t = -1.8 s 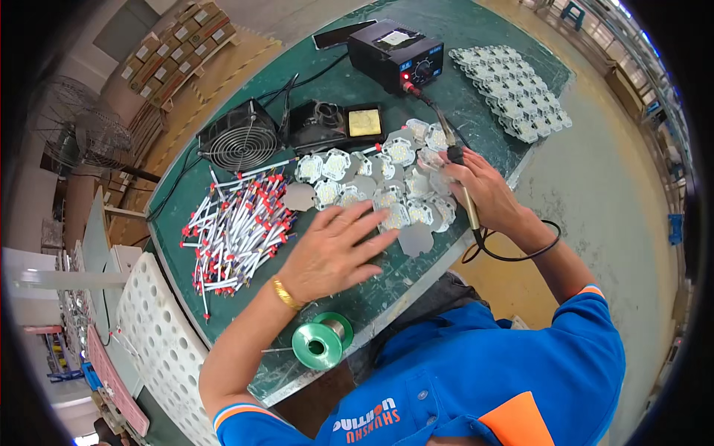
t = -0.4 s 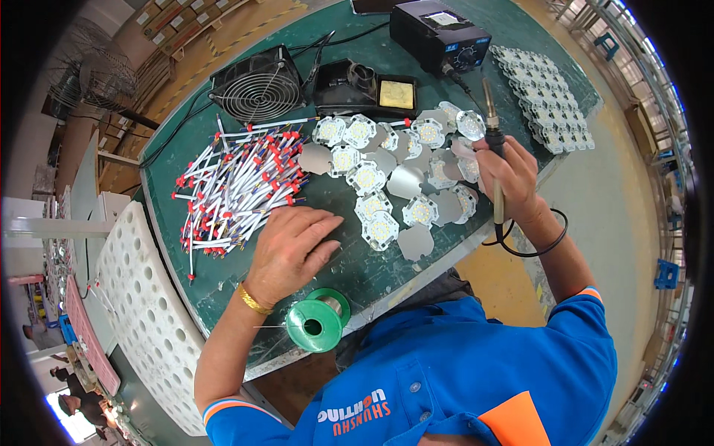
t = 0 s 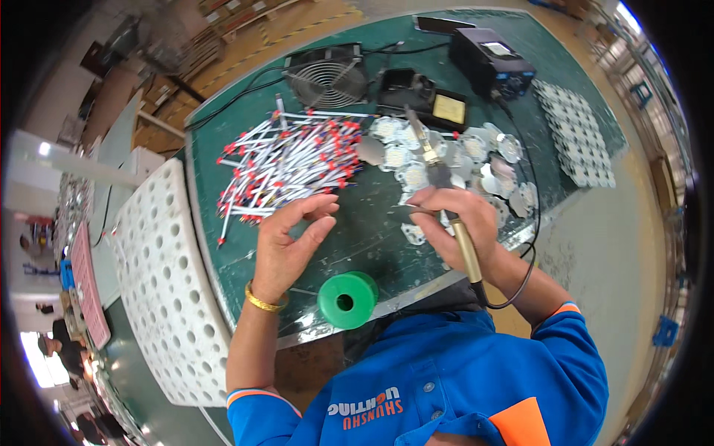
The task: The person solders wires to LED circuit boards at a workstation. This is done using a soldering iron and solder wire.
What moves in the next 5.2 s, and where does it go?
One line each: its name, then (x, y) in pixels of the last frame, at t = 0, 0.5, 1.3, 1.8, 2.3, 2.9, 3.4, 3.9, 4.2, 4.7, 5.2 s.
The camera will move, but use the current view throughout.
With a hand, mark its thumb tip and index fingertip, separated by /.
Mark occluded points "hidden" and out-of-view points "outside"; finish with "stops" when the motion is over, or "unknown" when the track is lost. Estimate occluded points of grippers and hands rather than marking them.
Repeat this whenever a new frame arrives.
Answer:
soldering iron: (443, 184) (353, 187) (343, 182) (355, 186) (354, 189) (363, 184) (344, 199) (355, 186) (343, 195) (314, 220) (304, 228)
white LED circuit board: (415, 207) (319, 233) (325, 223) (332, 220) (331, 224) (334, 210) (323, 232) (332, 224) (324, 232) (303, 250) (307, 256)
white wire with red grommet: hidden hidden hidden hidden (228, 245) (322, 240) (319, 248) (317, 245) (307, 247) (296, 272) (292, 279)
left hand: (333, 222)/(331, 197) (308, 241)/(299, 235) (302, 239)/(294, 244) (284, 186)/(271, 178) (231, 253)/(220, 242) (333, 247)/(330, 232) (335, 248)/(330, 239) (321, 246)/(327, 243) (310, 249)/(317, 246) (310, 266)/(306, 262) (311, 271)/(307, 274)
right hand: (416, 213)/(425, 204) (339, 230)/(337, 210) (332, 229)/(336, 201) (339, 222)/(342, 207) (339, 226)/(342, 211) (342, 210)/(350, 191) (335, 229)/(336, 216) (339, 225)/(345, 207) (333, 233)/(335, 215) (319, 247)/(307, 234) (316, 258)/(298, 244)

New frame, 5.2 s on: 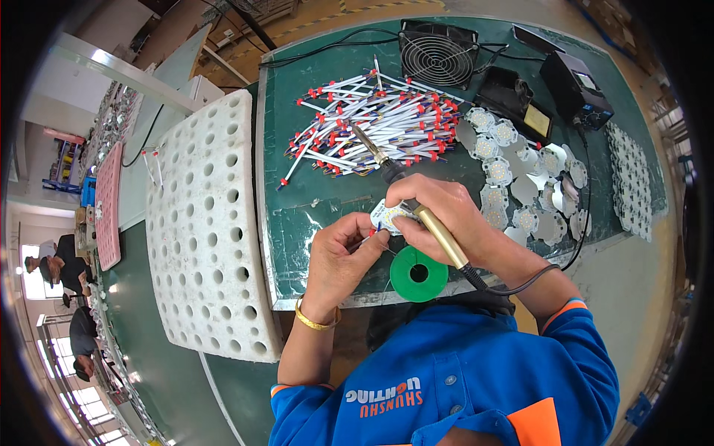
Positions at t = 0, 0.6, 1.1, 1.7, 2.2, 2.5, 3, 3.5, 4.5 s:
soldering iron: (402, 186) (446, 181) (466, 281) (456, 284) (455, 284) (459, 279) (429, 180) (418, 189) (427, 194)
white LED circuit board: (390, 216) (376, 220) (379, 221) (378, 224) (378, 225) (378, 223) (408, 225) (401, 214) (408, 218)
white wire with red grommet: (364, 237) (358, 243) (367, 249) (366, 249) (364, 252) (365, 249) (382, 250) (378, 228) (384, 230)
left hand: (386, 233)/(380, 235) (372, 241)/(371, 253) (379, 247)/(379, 255) (378, 252)/(378, 258) (377, 250)/(379, 254) (376, 246)/(378, 253) (397, 244)/(394, 248) (386, 233)/(382, 222) (395, 230)/(397, 220)
right hand: (402, 220)/(395, 200) (421, 224)/(423, 203) (475, 314)/(464, 294) (466, 294)/(453, 300) (467, 292)/(451, 300) (467, 289)/(454, 295) (423, 215)/(422, 195) (407, 213)/(411, 205) (412, 219)/(424, 209)

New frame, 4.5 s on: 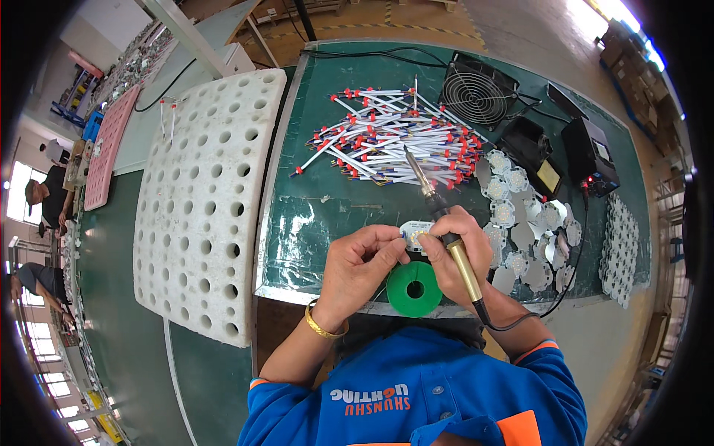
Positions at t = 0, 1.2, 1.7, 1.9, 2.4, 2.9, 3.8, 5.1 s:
soldering iron: (442, 217) (471, 295) (462, 295) (463, 293) (472, 277) (431, 227) (461, 213) (455, 222)
white LED circuit board: (417, 235) (406, 256) (409, 255) (411, 254) (407, 255) (416, 250) (434, 238) (188, 99)
white wire with red grommet: (390, 241) (374, 267) (376, 265) (376, 263) (366, 259) (386, 249) (401, 240) (183, 123)
left hand: (401, 244)/(404, 235) (382, 263)/(388, 252) (382, 262)/(388, 251) (382, 261)/(388, 250) (387, 257)/(390, 252) (398, 253)/(401, 250) (403, 248)/(407, 231) (297, 138)/(293, 132)
right hand: (421, 237)/(436, 230) (473, 320)/(468, 309) (469, 308)/(461, 309) (468, 306)/(458, 307) (471, 290)/(469, 290) (416, 248)/(423, 235) (443, 232)/(455, 215) (441, 242)/(452, 230)

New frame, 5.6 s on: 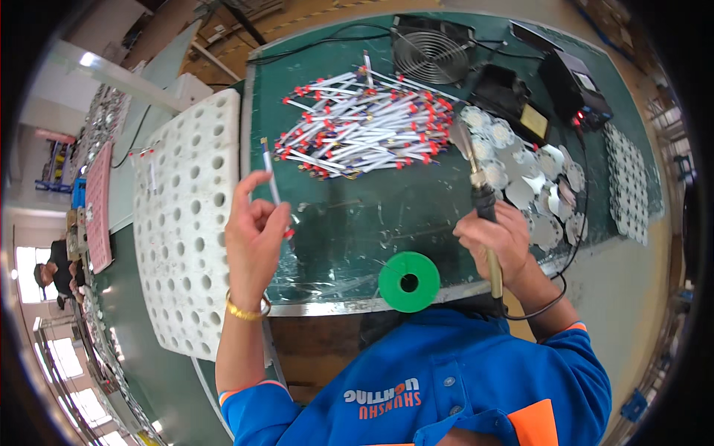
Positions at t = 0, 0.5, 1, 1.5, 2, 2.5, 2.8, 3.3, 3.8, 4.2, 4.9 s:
soldering iron: (484, 206) (505, 214) (493, 197) (425, 175) (443, 150) (443, 164) (443, 165) (421, 203) (415, 171) (399, 175) (388, 189)
white LED circuit board: (484, 220) (484, 227) (485, 217) (426, 222) (408, 194) (406, 202) (406, 206) (393, 224) (400, 213) (397, 220) (391, 228)
white wire with red grommet: (274, 187) (292, 238) (340, 245) (391, 213) (378, 201) (379, 216) (381, 218) (379, 221) (360, 232) (357, 235) (354, 242)
left hand: (287, 205)/(275, 181) (313, 245)/(308, 237) (349, 221)/(349, 196) (413, 220)/(410, 210) (386, 207)/(397, 198) (374, 206)/(392, 215) (375, 208)/(394, 220) (373, 209)/(387, 220) (379, 223)/(380, 219) (383, 234)/(382, 225) (379, 239)/(378, 231)
right hand: (457, 234)/(464, 221) (487, 246)/(496, 227) (482, 235)/(487, 217) (418, 240)/(423, 203) (418, 192)/(435, 173) (418, 196)/(433, 186) (416, 198)/(433, 192) (409, 243)/(407, 229) (413, 200)/(415, 188) (408, 215)/(402, 198) (400, 226)/(392, 211)

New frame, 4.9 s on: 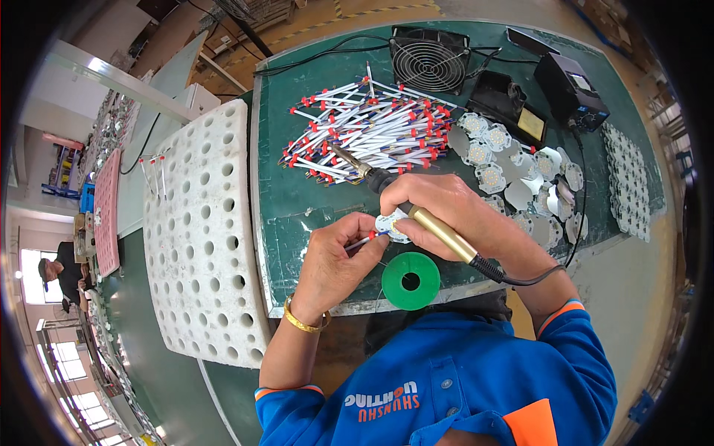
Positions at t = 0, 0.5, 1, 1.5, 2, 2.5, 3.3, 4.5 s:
soldering iron: (390, 190) (423, 171) (463, 292) (451, 298) (447, 297) (453, 291) (408, 198) (422, 196)
white LED circuit board: (394, 225) (380, 225) (376, 234) (380, 235) (379, 236) (373, 232) (390, 221) (401, 221)
white wire with red grommet: (360, 242) (359, 246) (362, 259) (364, 260) (362, 262) (358, 256) (359, 242) (379, 231)
left hand: (384, 239)/(383, 232) (372, 246)/(373, 244) (371, 258)/(370, 263) (375, 259)/(372, 264) (374, 260)/(374, 255) (371, 256)/(372, 254) (372, 232)/(365, 226) (382, 227)/(388, 214)
right hand: (403, 225)/(395, 210) (410, 219)/(414, 194) (473, 335)/(462, 306) (462, 314)/(450, 314) (456, 309)/(444, 311) (460, 300)/(453, 302) (402, 221)/(402, 213) (404, 220)/(419, 216)

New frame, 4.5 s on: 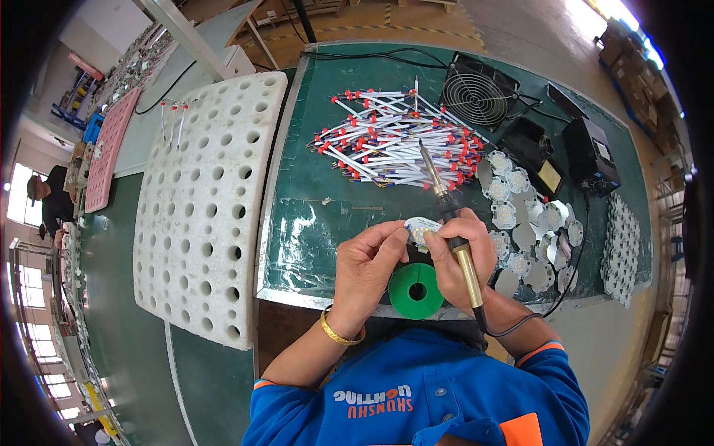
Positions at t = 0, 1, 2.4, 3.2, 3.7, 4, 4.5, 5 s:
soldering iron: (451, 214) (429, 267) (509, 278) (494, 285) (493, 284) (493, 286) (489, 286) (500, 277)
white LED circuit board: (423, 233) (414, 244) (432, 238) (444, 241) (442, 241) (442, 241) (441, 242) (433, 239)
white wire with red grommet: (397, 237) (392, 252) (399, 242) (404, 246) (399, 247) (401, 246) (400, 247) (407, 243)
left hand: (402, 234)/(409, 224) (396, 252)/(396, 238) (411, 236)/(415, 225) (419, 237)/(426, 228) (417, 237)/(422, 229) (417, 240)/(424, 230) (417, 238)/(422, 229) (412, 231)/(420, 226)
right hand: (427, 233)/(444, 231) (421, 280)/(423, 286) (516, 315)/(507, 283) (502, 309)/(492, 298) (500, 305)/(489, 298) (502, 308)/(492, 300) (495, 307)/(486, 302) (501, 300)/(494, 287)

